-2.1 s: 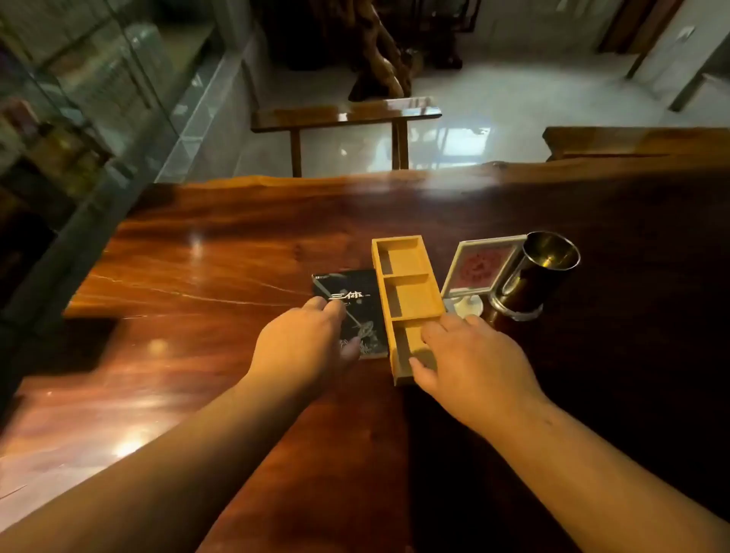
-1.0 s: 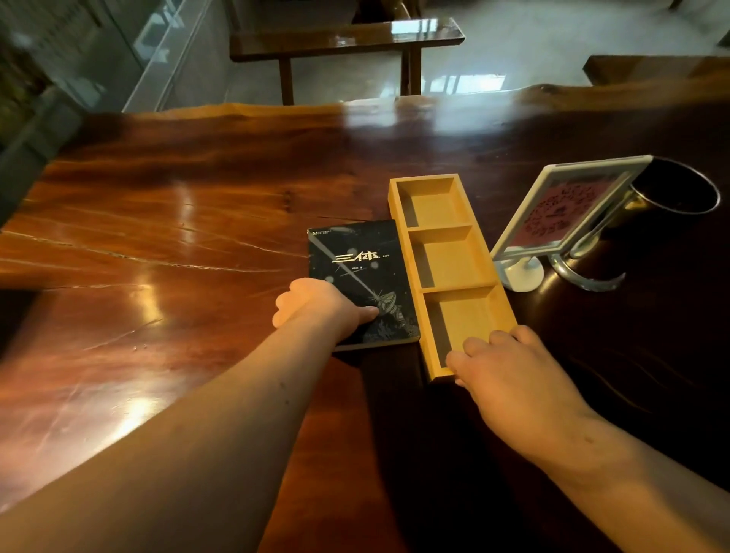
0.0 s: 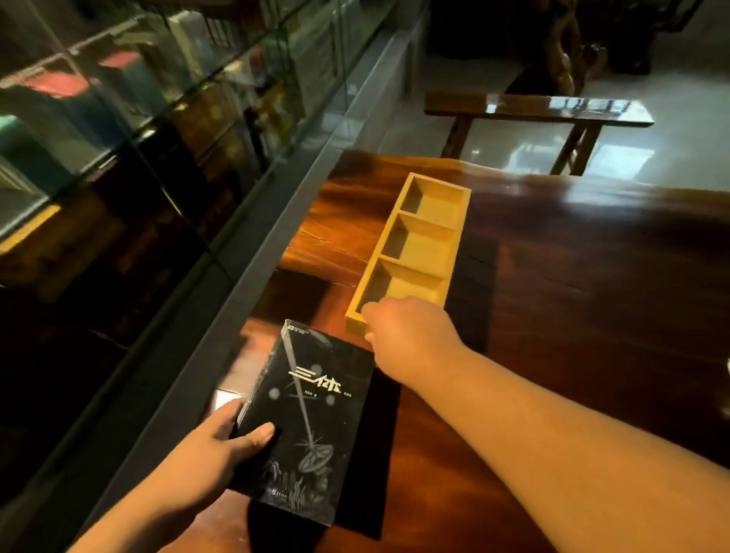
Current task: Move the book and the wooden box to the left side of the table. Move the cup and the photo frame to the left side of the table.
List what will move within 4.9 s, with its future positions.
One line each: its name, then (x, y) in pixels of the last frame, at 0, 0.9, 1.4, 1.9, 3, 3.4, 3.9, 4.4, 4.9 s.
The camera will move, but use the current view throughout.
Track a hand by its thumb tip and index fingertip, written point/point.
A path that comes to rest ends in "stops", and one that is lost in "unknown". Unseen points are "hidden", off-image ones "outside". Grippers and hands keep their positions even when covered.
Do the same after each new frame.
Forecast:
black paperback book: (306, 420) (256, 433) stops
wooden three-compartment box: (414, 249) (304, 272) (302, 316) stops
white photo frame on a stand: outside outside outside outside outside (580, 264) (410, 258) (384, 274) (380, 273)
tall metal cup: outside outside outside outside outside (646, 289) (475, 276) (451, 285) (454, 289)
left hand: (273, 432)/(276, 409) (229, 428)/(209, 428) (290, 374)/(256, 337) outside outside (563, 242)/(590, 217) (387, 245)/(399, 217) (360, 262)/(371, 232) (425, 263)/(407, 202)
right hand: (374, 332)/(372, 326) (285, 349)/(275, 341) (331, 348)/(338, 307) outside outside (704, 300)/(703, 301) (504, 292)/(498, 282) (475, 299)/(468, 289) (535, 317)/(558, 269)

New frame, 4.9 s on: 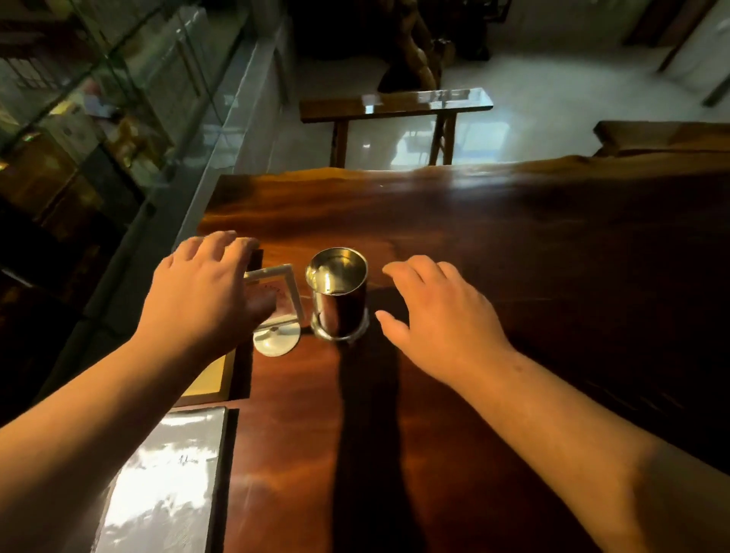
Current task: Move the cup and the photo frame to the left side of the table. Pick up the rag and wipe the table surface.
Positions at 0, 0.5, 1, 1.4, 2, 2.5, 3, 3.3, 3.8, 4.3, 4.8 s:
left hand: (283, 291)/(255, 239) outside unknown
right hand: (379, 316)/(389, 271) outside unknown

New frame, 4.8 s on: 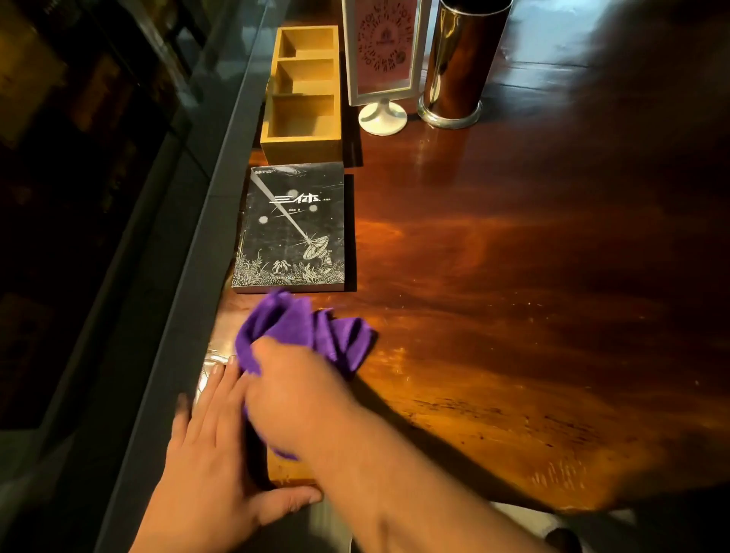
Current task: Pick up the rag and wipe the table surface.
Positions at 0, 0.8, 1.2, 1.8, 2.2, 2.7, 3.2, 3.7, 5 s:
purple rag: (299, 340) (381, 340) (367, 371) (651, 263) outside (639, 119) outside (701, 149) (470, 205)
left hand: (313, 495)/(257, 376) (354, 472)/(286, 368) (350, 464)/(306, 370) (622, 277)/(566, 212) outside/(682, 123) (698, 161)/(635, 123) (713, 156)/(653, 127) (702, 162)/(634, 126) (505, 244)/(438, 223)
right hand: (260, 374)/(263, 366) (337, 357)/(346, 347) (335, 405)/(342, 382) (669, 233)/(670, 220) outside (672, 124)/(670, 120) outside outside (476, 226)/(468, 219)

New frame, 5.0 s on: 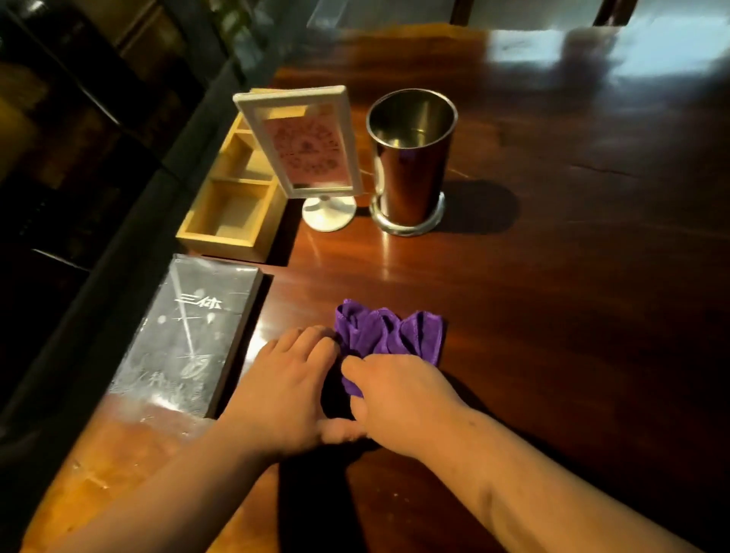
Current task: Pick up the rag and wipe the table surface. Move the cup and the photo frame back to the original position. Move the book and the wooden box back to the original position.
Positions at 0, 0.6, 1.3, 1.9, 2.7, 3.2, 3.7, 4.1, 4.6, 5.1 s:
black paperback book: (188, 334) (188, 334) (188, 334) (188, 334) (188, 334) (201, 325) (198, 331) (188, 276) (440, 193) (480, 220)
wooden three-compartment box: (237, 182) (237, 182) (237, 182) (237, 182) (237, 182) (241, 168) (254, 166) (346, 153) (554, 192) (587, 221)
white photo frame on a stand: (306, 148) (306, 148) (512, 157) (695, 197) outside stops
tall metal cup: (409, 160) (409, 160) (623, 165) outside outside stops
purple rag: (386, 340) (364, 369) stops
left hand: (371, 430)/(330, 364) (318, 149)/(291, 59) (550, 77)/(549, 69) outside (447, 169)/(414, 144) (197, 325)/(148, 312) (194, 322)/(154, 318) (156, 250)/(149, 251) (415, 159)/(400, 169) (461, 191)/(435, 202)
right hand: (356, 389)/(351, 378) (392, 166)/(406, 105) (683, 141)/(685, 144) outside (528, 137)/(533, 91) (198, 254)/(205, 226) (221, 250)/(219, 249) (342, 229)/(339, 226) (560, 316)/(566, 299) (617, 344)/(618, 330)

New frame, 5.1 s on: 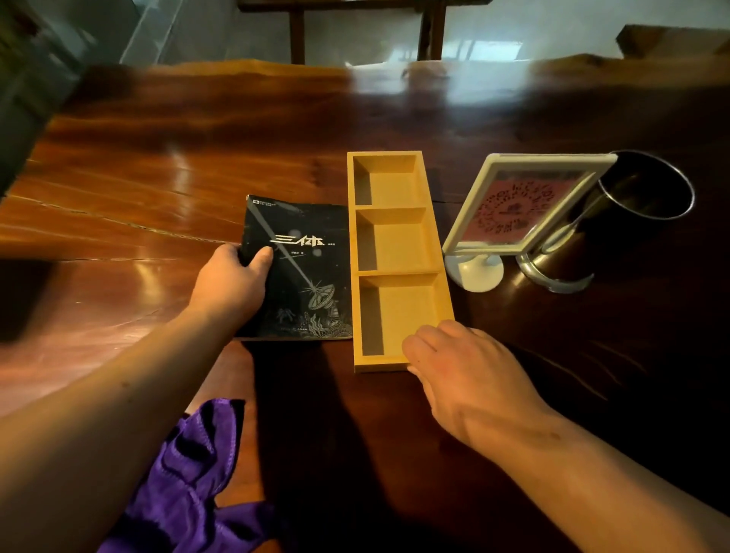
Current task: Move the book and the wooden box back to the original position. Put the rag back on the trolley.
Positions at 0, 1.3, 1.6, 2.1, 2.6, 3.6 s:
purple rag: (188, 485) (184, 485) (155, 475) hidden hidden hidden
left hand: (268, 245)/(252, 257) (99, 483)/(95, 465) outside unknown
right hand: (428, 379)/(418, 371) (144, 516)/(154, 439) outside/(168, 507) unknown

